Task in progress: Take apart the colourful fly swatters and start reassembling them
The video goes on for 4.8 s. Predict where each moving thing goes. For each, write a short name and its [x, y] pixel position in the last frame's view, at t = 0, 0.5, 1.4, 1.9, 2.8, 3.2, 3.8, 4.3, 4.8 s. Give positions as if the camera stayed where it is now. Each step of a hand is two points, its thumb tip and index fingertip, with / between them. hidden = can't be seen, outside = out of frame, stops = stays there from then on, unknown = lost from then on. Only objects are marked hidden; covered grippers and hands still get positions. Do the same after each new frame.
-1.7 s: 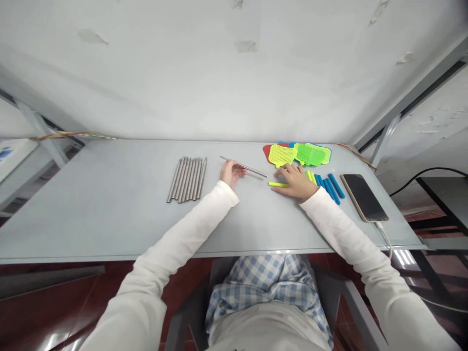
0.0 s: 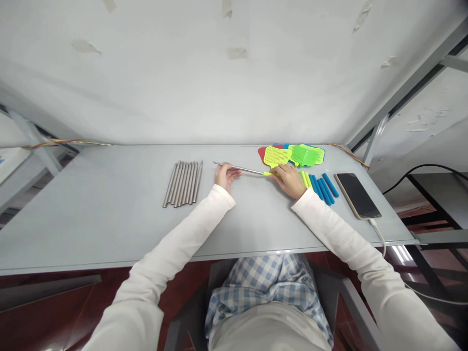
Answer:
metal telescopic rod: [238, 169] [241, 168] [231, 156] [260, 169] [255, 164] [257, 166] [261, 174] [259, 168] [255, 169]
yellow handle grip: [273, 175] [273, 173] [246, 176] [242, 175] [238, 173] [239, 174] [244, 179] [241, 176] [238, 177]
yellow swatter head: [276, 156] [276, 156] [276, 156] [277, 164] [281, 169] [295, 160] [284, 155] [292, 153] [292, 155]
left hand: [231, 166]/[229, 165] [239, 166]/[235, 165] [248, 169]/[246, 167] [250, 175]/[250, 171] [245, 173]/[244, 170] [246, 174]/[246, 170] [251, 179]/[251, 176] [248, 175]/[248, 173] [245, 175]/[245, 174]
right hand: [270, 175]/[270, 175] [270, 174]/[271, 173] [269, 174]/[267, 167] [270, 174]/[277, 162] [273, 174]/[275, 167] [307, 149]/[303, 153] [287, 165]/[289, 162] [286, 165]/[289, 160] [282, 169]/[283, 158]

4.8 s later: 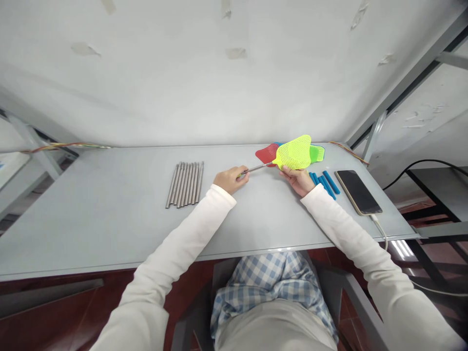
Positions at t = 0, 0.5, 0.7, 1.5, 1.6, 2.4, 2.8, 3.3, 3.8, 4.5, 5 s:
metal telescopic rod: [257, 168] [246, 164] [244, 167] [251, 175] [251, 175] [238, 175] [137, 177] [137, 183] stops
yellow handle grip: [240, 176] [233, 177] [231, 178] [218, 179] [218, 179] [200, 181] [178, 191] [151, 202] [124, 213] stops
yellow swatter head: [293, 153] [286, 152] [282, 159] [286, 171] [286, 171] [274, 169] [139, 148] [146, 162] stops
red handle grip: [298, 186] [298, 186] [298, 186] [298, 186] [298, 186] [298, 186] hidden hidden hidden [281, 181] [275, 175]
left hand: [247, 174]/[247, 173] [239, 168]/[234, 169] [236, 169]/[230, 170] [251, 178]/[240, 180] [251, 178]/[241, 181] [236, 178]/[228, 178] [141, 184]/[147, 192] [143, 190]/[134, 192] [208, 180]/[202, 176] [245, 166]/[244, 167] [237, 166]/[234, 166]
right hand: [283, 168]/[284, 156] [286, 163]/[282, 155] [291, 160]/[289, 152] [292, 160]/[293, 165] [292, 161]/[293, 165] [292, 161]/[287, 155] [286, 166]/[285, 157] [288, 168]/[284, 164] [286, 174]/[287, 172] [274, 187]/[275, 185] [272, 178]/[273, 175]

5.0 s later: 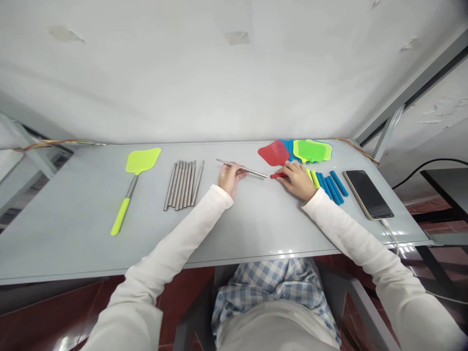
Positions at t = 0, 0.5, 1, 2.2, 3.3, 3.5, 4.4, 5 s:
metal telescopic rod: [242, 169] [243, 169] [249, 177] [265, 171] [255, 161] [253, 159] [260, 165] [259, 163]
red handle grip: [279, 175] [278, 177] [275, 181] [246, 177] [237, 169] [234, 169] [241, 175] [240, 174]
red swatter head: [274, 153] [274, 153] [274, 153] [275, 164] [270, 169] [269, 167] [292, 143] [292, 144]
left hand: [239, 165]/[236, 166] [241, 166]/[238, 166] [265, 181]/[264, 179] [253, 178]/[255, 172] [244, 171]/[244, 167] [243, 170]/[242, 166] [249, 172]/[249, 169] [248, 171]/[247, 168]
right hand: [276, 178]/[277, 175] [274, 179]/[272, 175] [268, 183]/[268, 179] [271, 177]/[281, 161] [269, 177]/[285, 160] [262, 183]/[285, 157] [292, 148]/[293, 146] [290, 152]/[291, 149]

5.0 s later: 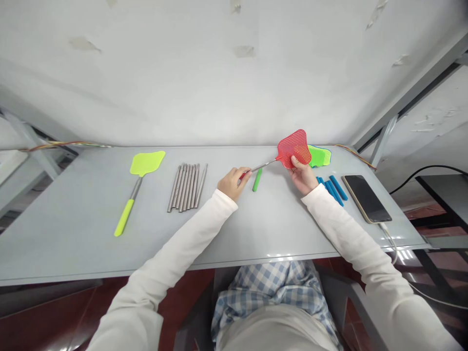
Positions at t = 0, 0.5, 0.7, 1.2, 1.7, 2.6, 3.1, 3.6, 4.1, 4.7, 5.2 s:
metal telescopic rod: [261, 167] [260, 167] [259, 169] [259, 172] [263, 179] [264, 178] [217, 170] [151, 182] stops
red handle grip: [243, 176] [240, 178] [238, 179] [236, 179] [231, 181] [223, 184] [183, 189] [161, 201] [142, 210] stops
red swatter head: [293, 149] [294, 151] [294, 154] [296, 161] [299, 172] [296, 174] [252, 147] [159, 154] [164, 158] stops
metal telescopic rod: [201, 185] [201, 185] [201, 185] [201, 185] [201, 185] [201, 185] [201, 185] [201, 185] [201, 185] [219, 178] [231, 178]
green handle grip: [257, 179] [257, 179] [257, 179] [257, 179] [257, 179] [257, 179] [257, 179] [257, 179] [257, 179] [270, 191] [278, 182]
left hand: [250, 174]/[250, 172] [250, 174]/[250, 170] [249, 173]/[250, 170] [249, 174]/[245, 175] [253, 181]/[252, 175] [255, 183]/[257, 177] [212, 176]/[212, 167] [149, 195]/[148, 184] [183, 184]/[182, 174] [224, 182]/[225, 173] [232, 180]/[233, 177]
right hand: [292, 156]/[292, 154] [290, 160]/[291, 154] [288, 163]/[290, 154] [305, 155]/[301, 152] [298, 161]/[298, 164] [293, 162]/[292, 166] [301, 155]/[284, 159] [283, 175]/[279, 177] [282, 178]/[276, 179] [259, 190]/[261, 186] [272, 182]/[270, 176]

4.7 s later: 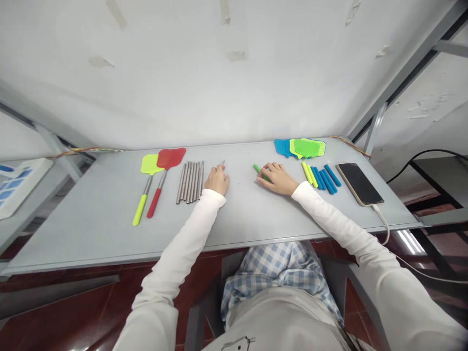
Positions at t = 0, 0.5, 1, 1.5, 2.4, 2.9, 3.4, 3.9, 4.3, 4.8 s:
metal telescopic rod: [221, 173] [232, 172] [239, 161] [240, 162] [239, 162] [231, 156] [240, 151] [264, 171] [263, 167] [261, 164]
green handle grip: [262, 174] [269, 170] [272, 170] [272, 166] [266, 167] [244, 170] [239, 181] [232, 174] [244, 174] [243, 173]
green swatter head: [306, 147] [306, 147] [306, 147] [306, 147] [306, 147] [305, 146] [307, 146] [278, 143] [288, 140] [287, 144]
left hand: [225, 177]/[226, 168] [233, 174]/[233, 171] [236, 157]/[231, 161] [236, 159]/[231, 160] [253, 163]/[255, 162] [237, 151]/[240, 166] [244, 155]/[244, 167] [255, 173]/[256, 170] [253, 172]/[254, 169] [251, 171]/[252, 167]
right hand: [258, 181]/[259, 178] [270, 174]/[268, 169] [278, 168]/[274, 167] [279, 166]/[273, 165] [272, 170]/[266, 166] [295, 155]/[301, 141] [317, 147]/[315, 143] [285, 148]/[289, 147] [280, 152]/[283, 151] [280, 153]/[285, 151]

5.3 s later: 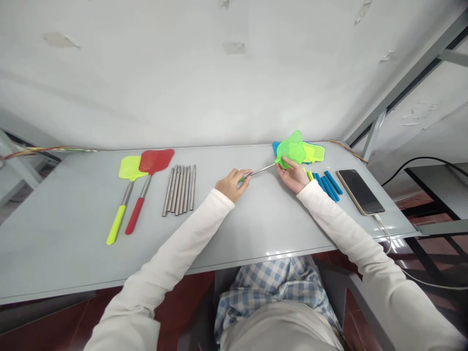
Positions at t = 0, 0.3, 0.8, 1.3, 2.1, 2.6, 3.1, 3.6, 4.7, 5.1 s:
metal telescopic rod: [261, 170] [260, 170] [260, 168] [258, 171] [258, 171] [256, 173] [131, 177] [151, 184] [160, 183] [160, 185]
green handle grip: [241, 180] [239, 180] [239, 181] hidden hidden [238, 185] [124, 206] hidden hidden [152, 212]
green swatter head: [291, 149] [290, 150] [291, 152] [289, 153] [288, 154] [287, 151] [136, 135] [156, 163] [167, 157] [167, 160]
left hand: [249, 178]/[250, 173] [248, 178]/[247, 170] [248, 176]/[249, 171] [250, 177]/[251, 171] [250, 178]/[249, 173] [245, 186]/[247, 171] [135, 197]/[129, 185] [155, 199]/[152, 187] [160, 207]/[166, 189] [201, 188]/[196, 182]
right hand: [281, 158]/[287, 156] [280, 158]/[286, 156] [280, 161]/[283, 159] [276, 163]/[275, 161] [274, 165]/[273, 161] [276, 164]/[272, 163] [275, 166]/[267, 168] [273, 169]/[267, 171] [269, 172]/[264, 178] [300, 172]/[299, 171]

